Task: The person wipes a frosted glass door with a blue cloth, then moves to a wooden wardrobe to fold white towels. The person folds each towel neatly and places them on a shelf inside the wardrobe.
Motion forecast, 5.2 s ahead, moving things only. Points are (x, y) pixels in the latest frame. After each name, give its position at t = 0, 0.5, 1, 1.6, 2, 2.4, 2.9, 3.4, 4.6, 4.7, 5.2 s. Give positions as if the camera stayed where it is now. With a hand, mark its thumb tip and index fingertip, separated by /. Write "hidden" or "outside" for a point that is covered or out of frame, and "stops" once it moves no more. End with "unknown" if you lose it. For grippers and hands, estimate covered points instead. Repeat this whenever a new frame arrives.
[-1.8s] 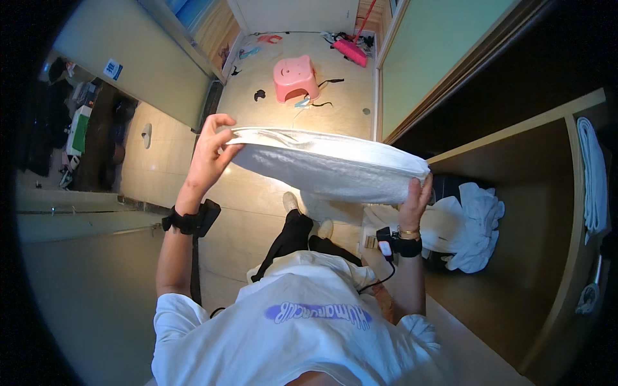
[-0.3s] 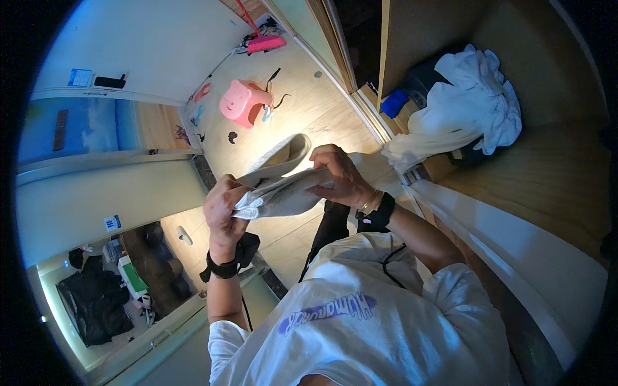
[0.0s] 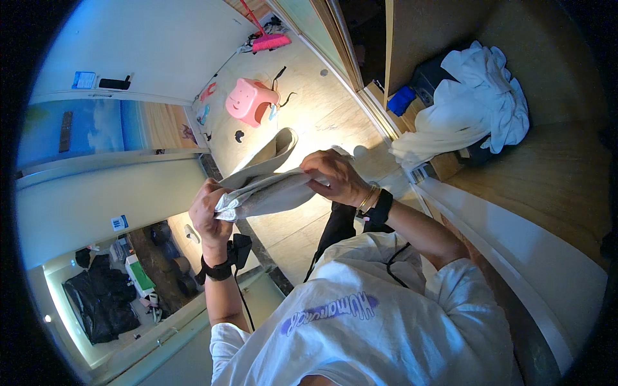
white towel: (270, 183) (267, 183) (257, 173) (305, 164) (303, 164) (275, 166) (276, 161) (279, 165) (272, 171) (274, 169) (296, 164)
left hand: (232, 196)/(228, 190) (221, 200)/(215, 190) (182, 170)/(181, 162) (297, 178)/(284, 146) (306, 184)/(290, 179) (273, 207)/(252, 198) (247, 207)/(233, 192) (254, 210)/(240, 199) (244, 196)/(232, 194) (242, 196)/(230, 195) (247, 196)/(229, 182)
right hand: (309, 183)/(307, 168) (310, 187)/(315, 170) (328, 187)/(327, 177) (299, 191)/(306, 188) (296, 202)/(300, 192) (316, 197)/(313, 180) (332, 167)/(329, 158) (325, 171)/(322, 150) (327, 169)/(323, 152) (333, 161)/(328, 147) (350, 151)/(353, 142)

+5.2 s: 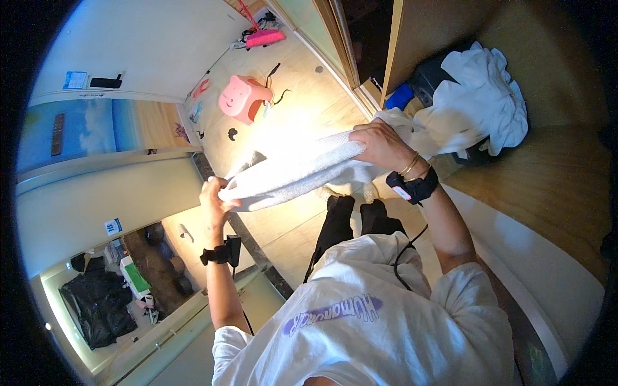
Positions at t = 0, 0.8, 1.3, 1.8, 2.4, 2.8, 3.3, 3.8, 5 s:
white towel: (295, 170) (333, 160) (313, 192) (311, 174) (304, 193) (340, 162) (330, 149) (330, 149) (307, 163)
left hand: (244, 203)/(224, 188) (296, 205)/(289, 187) (286, 211)/(284, 198) (260, 201)/(258, 195) (314, 191)/(312, 177) (319, 181)/(313, 168) (336, 197)/(323, 165) (336, 168)/(345, 156) (325, 181)/(311, 168)
right hand: (351, 156)/(354, 146) (289, 204)/(286, 191) (348, 186)/(341, 174) (354, 167)/(355, 149) (311, 190)/(308, 177) (379, 146)/(385, 133) (335, 159)/(335, 141) (350, 166)/(363, 135) (324, 165)/(327, 151)

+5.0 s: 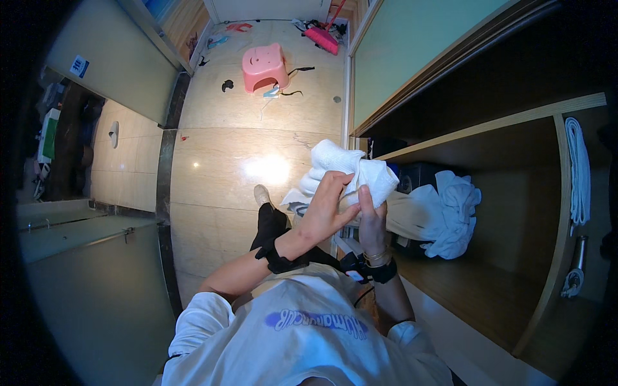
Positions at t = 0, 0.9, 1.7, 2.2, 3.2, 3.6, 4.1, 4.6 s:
white towel: (348, 174) (337, 159) (352, 167) (337, 170) (380, 143) (320, 183) (305, 153) (304, 183)
left hand: (354, 198)/(352, 181) (347, 176)/(348, 173) (326, 169)/(328, 166) (328, 169)/(326, 162) (232, 56)/(255, 50) (273, 159)/(273, 160) (245, 145)/(249, 144) (250, 132)/(255, 125)
right hand: (365, 187)/(361, 177) (354, 188)/(356, 179) (334, 197)/(351, 170) (360, 194)/(370, 185) (501, 175)/(502, 150) (376, 187)/(369, 186) (374, 192)/(370, 186) (384, 190)/(379, 184)

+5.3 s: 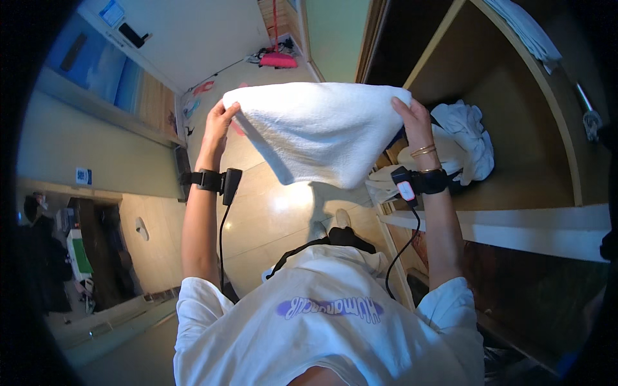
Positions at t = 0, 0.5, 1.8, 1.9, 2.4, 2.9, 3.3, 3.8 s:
white towel: (317, 130) (303, 113) (305, 130) (309, 132) (330, 114) (356, 132) (354, 132) (360, 166)
left hand: (237, 104)/(240, 99) (217, 103)/(219, 101) (218, 107)/(218, 103) (220, 106)/(221, 101) (226, 91)/(227, 83) (288, 104)/(291, 105) (272, 102)/(282, 106) (294, 158)/(287, 162)
right hand: (392, 100)/(389, 100) (356, 109)/(375, 112) (365, 127)/(365, 126) (369, 136)/(371, 124) (410, 120)/(423, 105) (430, 122)/(417, 127) (432, 128)/(421, 122) (413, 126)/(408, 127)

